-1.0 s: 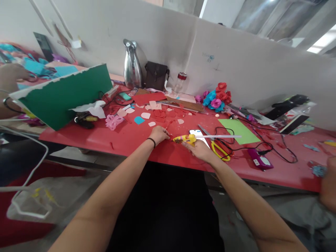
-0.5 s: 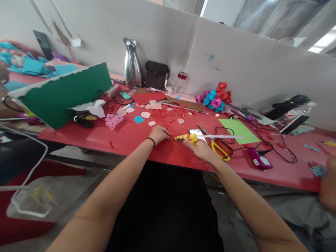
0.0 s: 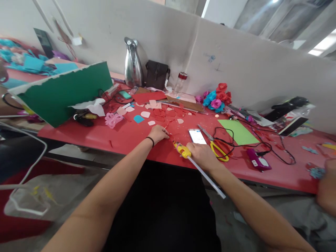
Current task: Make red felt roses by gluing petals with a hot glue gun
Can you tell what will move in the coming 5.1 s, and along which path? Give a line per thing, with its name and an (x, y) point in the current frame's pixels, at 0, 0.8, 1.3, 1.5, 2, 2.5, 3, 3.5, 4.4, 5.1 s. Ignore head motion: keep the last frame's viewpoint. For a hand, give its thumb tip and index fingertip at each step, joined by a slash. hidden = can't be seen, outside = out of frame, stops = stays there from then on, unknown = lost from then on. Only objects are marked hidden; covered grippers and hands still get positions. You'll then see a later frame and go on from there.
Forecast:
yellow hot glue gun: (183, 150) (186, 144) (186, 139) (186, 145) (193, 139) (217, 116) (217, 122) stops
small red felt rose bud: (167, 130) (167, 130) (167, 129) (168, 129) (167, 128) (170, 124) (172, 118) (173, 120) (178, 124) (177, 127)
red felt petal: (171, 139) (170, 138) (170, 138) (171, 138) (170, 137) (174, 130) (176, 120) (181, 126) (183, 125) (183, 125)
left hand: (169, 138)/(169, 137) (169, 138)/(169, 137) (169, 139)/(169, 137) (169, 138)/(169, 137) (169, 138)/(168, 137) (174, 128)/(170, 128) (177, 126)/(176, 118) (173, 123)/(175, 123) (178, 128)/(176, 130) (178, 129)/(175, 134)
right hand: (183, 151)/(189, 152) (180, 148)/(185, 150) (181, 143)/(181, 144) (181, 147)/(187, 149) (190, 142)/(197, 142) (213, 120)/(215, 118) (181, 122)/(179, 122) (183, 126)/(180, 127) (186, 122)/(184, 124) (186, 123)/(184, 126)

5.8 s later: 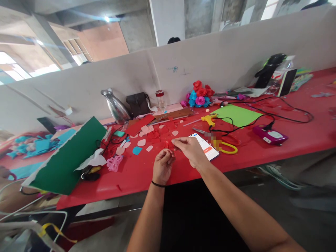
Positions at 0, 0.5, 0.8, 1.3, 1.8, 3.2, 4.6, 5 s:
left hand: (171, 151)/(171, 155) (173, 152)/(171, 155) (173, 153)/(171, 149) (172, 150)/(168, 145) (172, 151)/(167, 147) (164, 147)/(165, 148) (166, 152)/(167, 153) (167, 152)/(166, 152)
right hand: (172, 141)/(171, 145) (171, 142)/(170, 149) (172, 143)/(171, 149) (173, 142)/(171, 146) (173, 140)/(170, 143) (171, 157)/(169, 158) (171, 162)/(166, 164) (171, 163)/(167, 165)

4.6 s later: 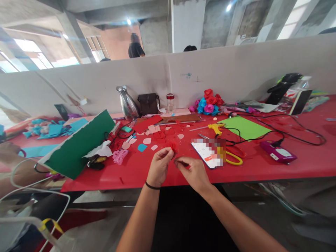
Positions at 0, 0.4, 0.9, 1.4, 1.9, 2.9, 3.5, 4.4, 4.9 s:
small red felt rose bud: (173, 148) (172, 147) (172, 149) (173, 152) (174, 154) (179, 153) (179, 153) stops
left hand: (174, 152)/(174, 153) (175, 152)/(173, 152) (176, 154)/(172, 155) (177, 157)/(174, 158) (181, 158)/(175, 157) (183, 155)/(181, 156) (181, 156)/(178, 155) (177, 157)/(178, 157) (181, 156)/(179, 156)
right hand: (176, 162)/(171, 163) (177, 163)/(172, 165) (175, 164)/(171, 165) (176, 165)/(171, 167) (176, 163)/(170, 162) (178, 165)/(177, 171) (186, 156)/(184, 155) (181, 157)/(180, 159) (186, 157)/(184, 156)

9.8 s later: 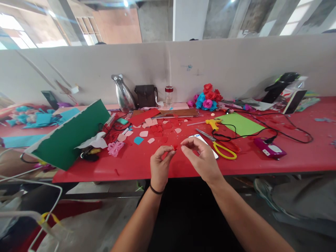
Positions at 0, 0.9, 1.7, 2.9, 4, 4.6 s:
small red felt rose bud: (175, 148) (173, 150) (172, 151) (174, 151) (175, 152) (178, 155)
left hand: (175, 151)/(174, 151) (174, 152)/(172, 151) (173, 152)/(173, 153) (176, 154)/(174, 154) (177, 154)/(177, 155) (179, 156)/(179, 158)
right hand: (183, 146)/(182, 147) (177, 151)/(177, 153) (176, 150)/(175, 155) (177, 150)/(177, 153) (179, 150)/(178, 151) (179, 150)/(178, 155)

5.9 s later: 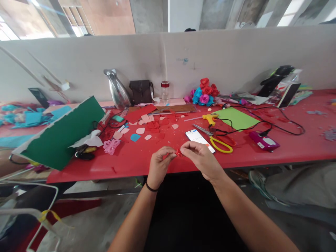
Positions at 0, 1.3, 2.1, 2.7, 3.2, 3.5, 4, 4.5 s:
small red felt rose bud: (178, 153) (176, 149) (173, 149) (171, 149) (172, 150) stops
left hand: (178, 153)/(177, 157) (176, 152)/(176, 153) (174, 151)/(171, 151) (173, 151)/(170, 151) (175, 151)/(174, 152) stops
right hand: (180, 149)/(180, 154) (181, 143)/(180, 148) (176, 146)/(175, 149) (173, 151)/(172, 153) (176, 149)/(175, 150) (175, 149)/(175, 153) (174, 153)/(174, 154) (177, 149)/(177, 151)

